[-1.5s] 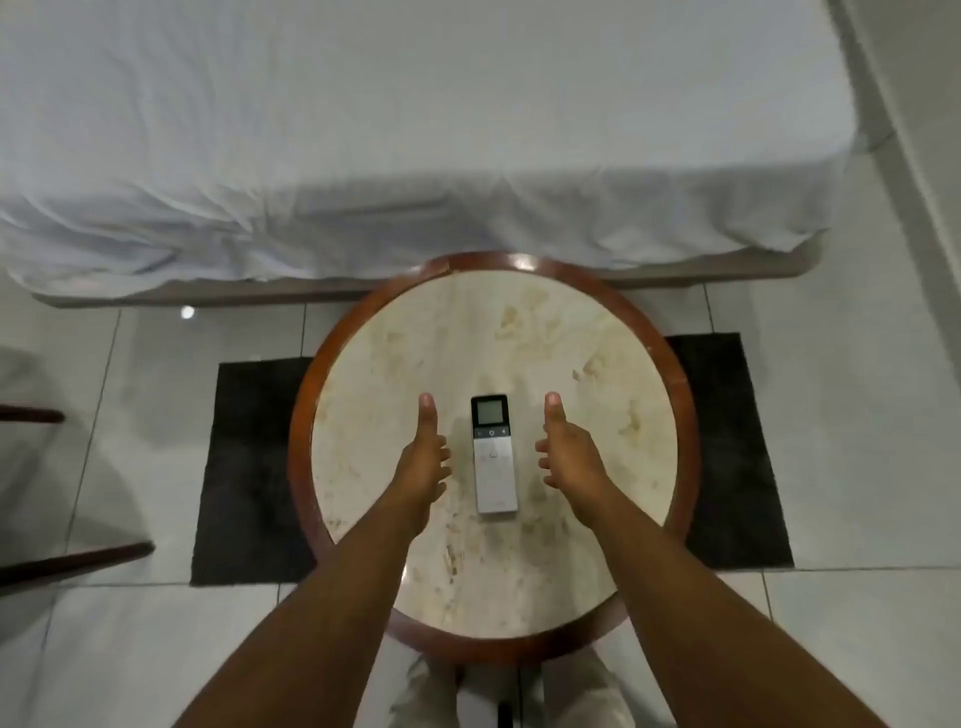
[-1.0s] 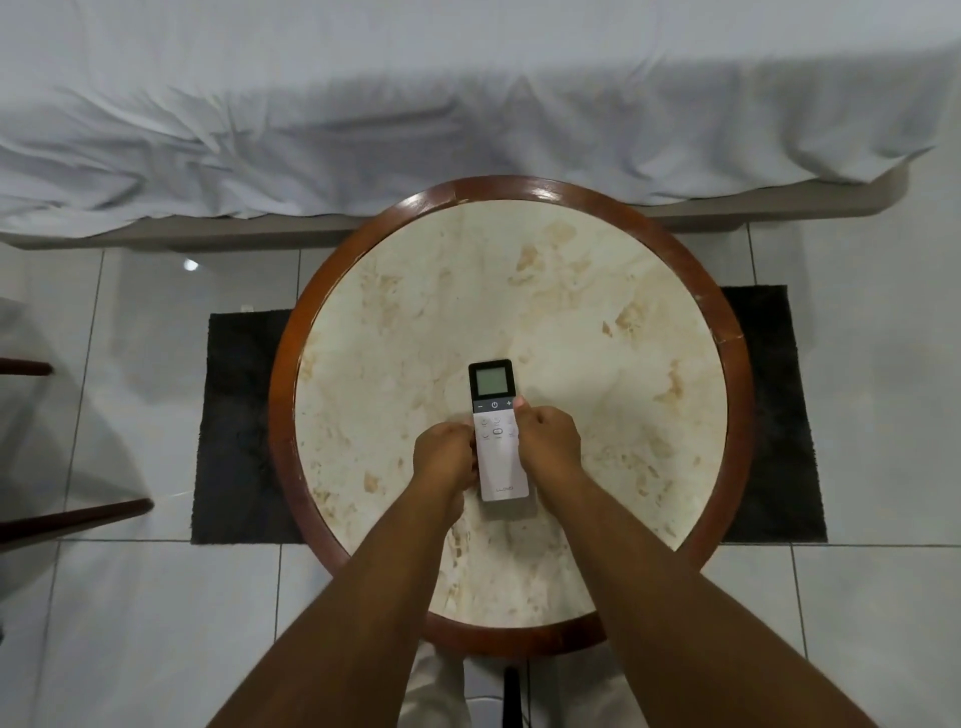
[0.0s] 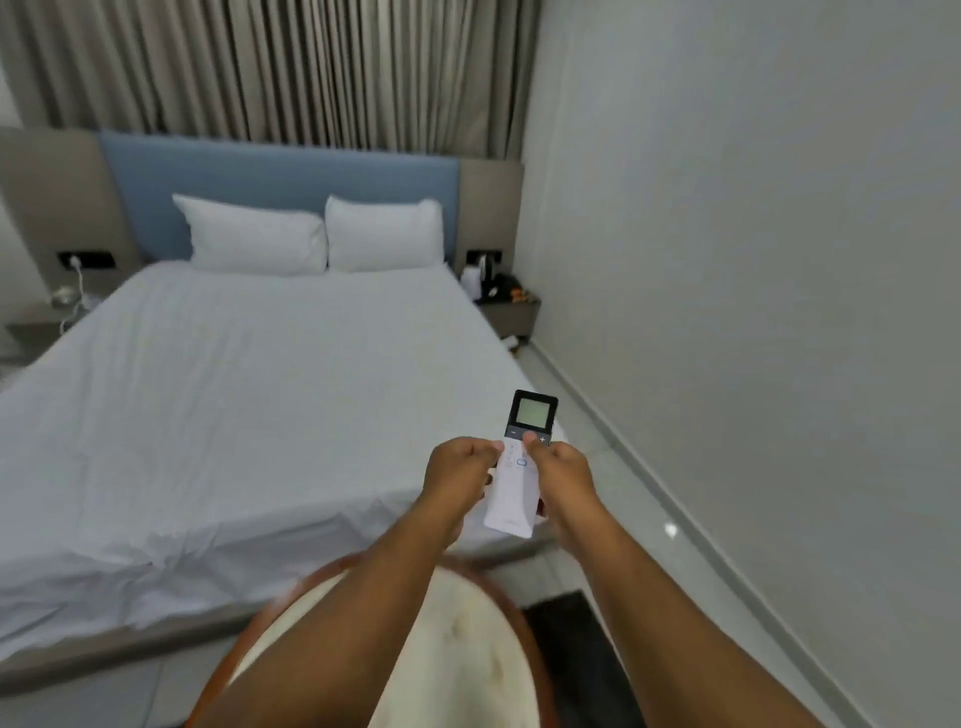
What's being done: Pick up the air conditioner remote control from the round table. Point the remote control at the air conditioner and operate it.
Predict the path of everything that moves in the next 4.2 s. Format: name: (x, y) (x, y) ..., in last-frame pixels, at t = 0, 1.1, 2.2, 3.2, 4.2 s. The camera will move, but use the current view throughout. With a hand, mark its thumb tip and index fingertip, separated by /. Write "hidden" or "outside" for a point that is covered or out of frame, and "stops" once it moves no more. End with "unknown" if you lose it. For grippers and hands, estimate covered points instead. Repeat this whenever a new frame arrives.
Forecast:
white air conditioner remote control: (521, 462) outside outside outside outside
left hand: (499, 438)/(507, 443) outside outside outside outside
right hand: (533, 428)/(527, 448) outside outside outside outside

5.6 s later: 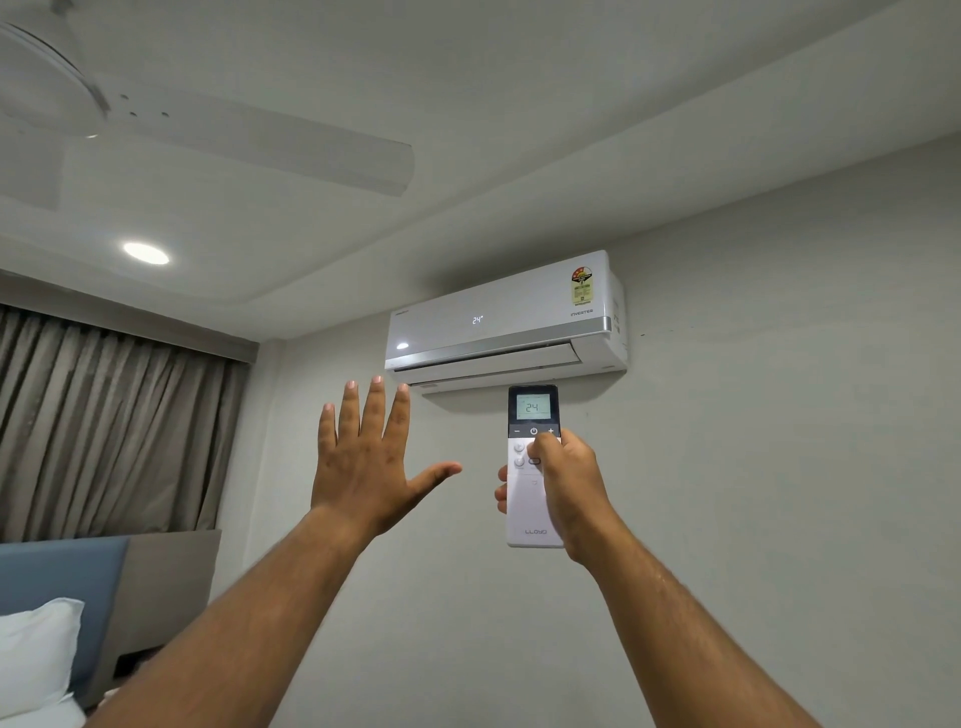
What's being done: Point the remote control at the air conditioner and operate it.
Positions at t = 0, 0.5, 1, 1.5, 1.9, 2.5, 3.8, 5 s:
white air conditioner remote control: (535, 467) (540, 465) (532, 465) (528, 464) (527, 464) (528, 462) (513, 467) (497, 464)
left hand: (453, 461)/(397, 383) (454, 465)/(398, 386) (442, 465)/(386, 386) (430, 467)/(375, 392) (431, 466)/(375, 392) (429, 465)/(375, 391) (419, 455)/(366, 379) (402, 451)/(350, 374)
right hand: (535, 448)/(524, 450) (538, 448)/(526, 448) (528, 446)/(518, 446) (526, 445)/(516, 447) (524, 446)/(514, 447) (526, 443)/(516, 443) (509, 447)/(500, 450) (494, 446)/(485, 446)

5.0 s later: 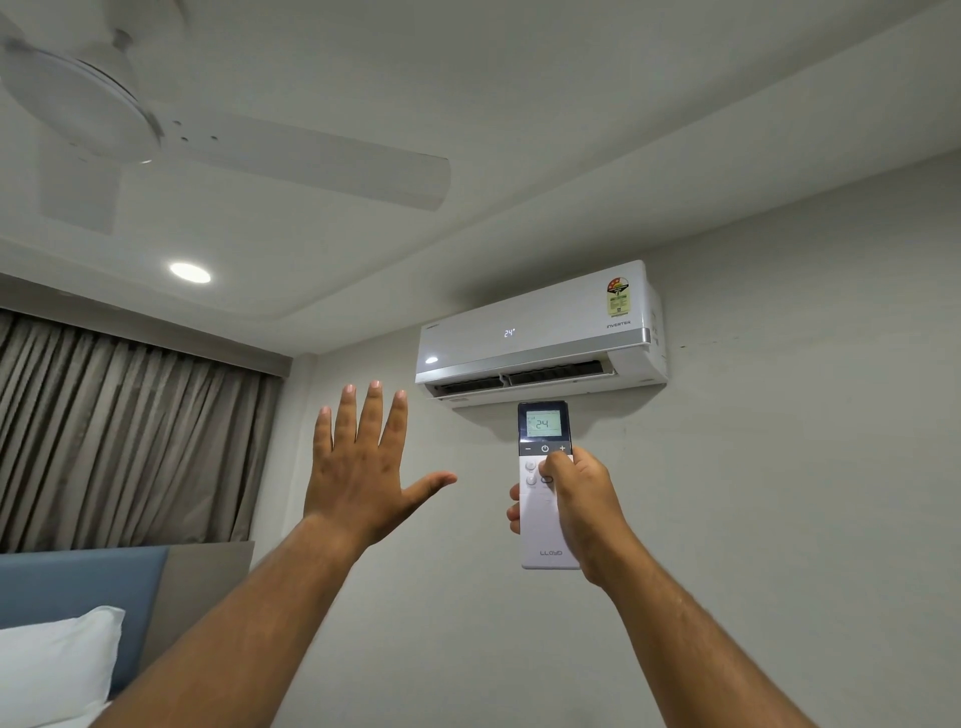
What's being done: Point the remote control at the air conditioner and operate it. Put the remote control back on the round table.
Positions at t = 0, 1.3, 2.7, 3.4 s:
white air conditioner remote control: (547, 485) (529, 485) outside hidden
left hand: (447, 471)/(393, 390) (428, 470)/(373, 390) outside unknown
right hand: (544, 466)/(533, 466) (524, 450)/(516, 465) outside unknown

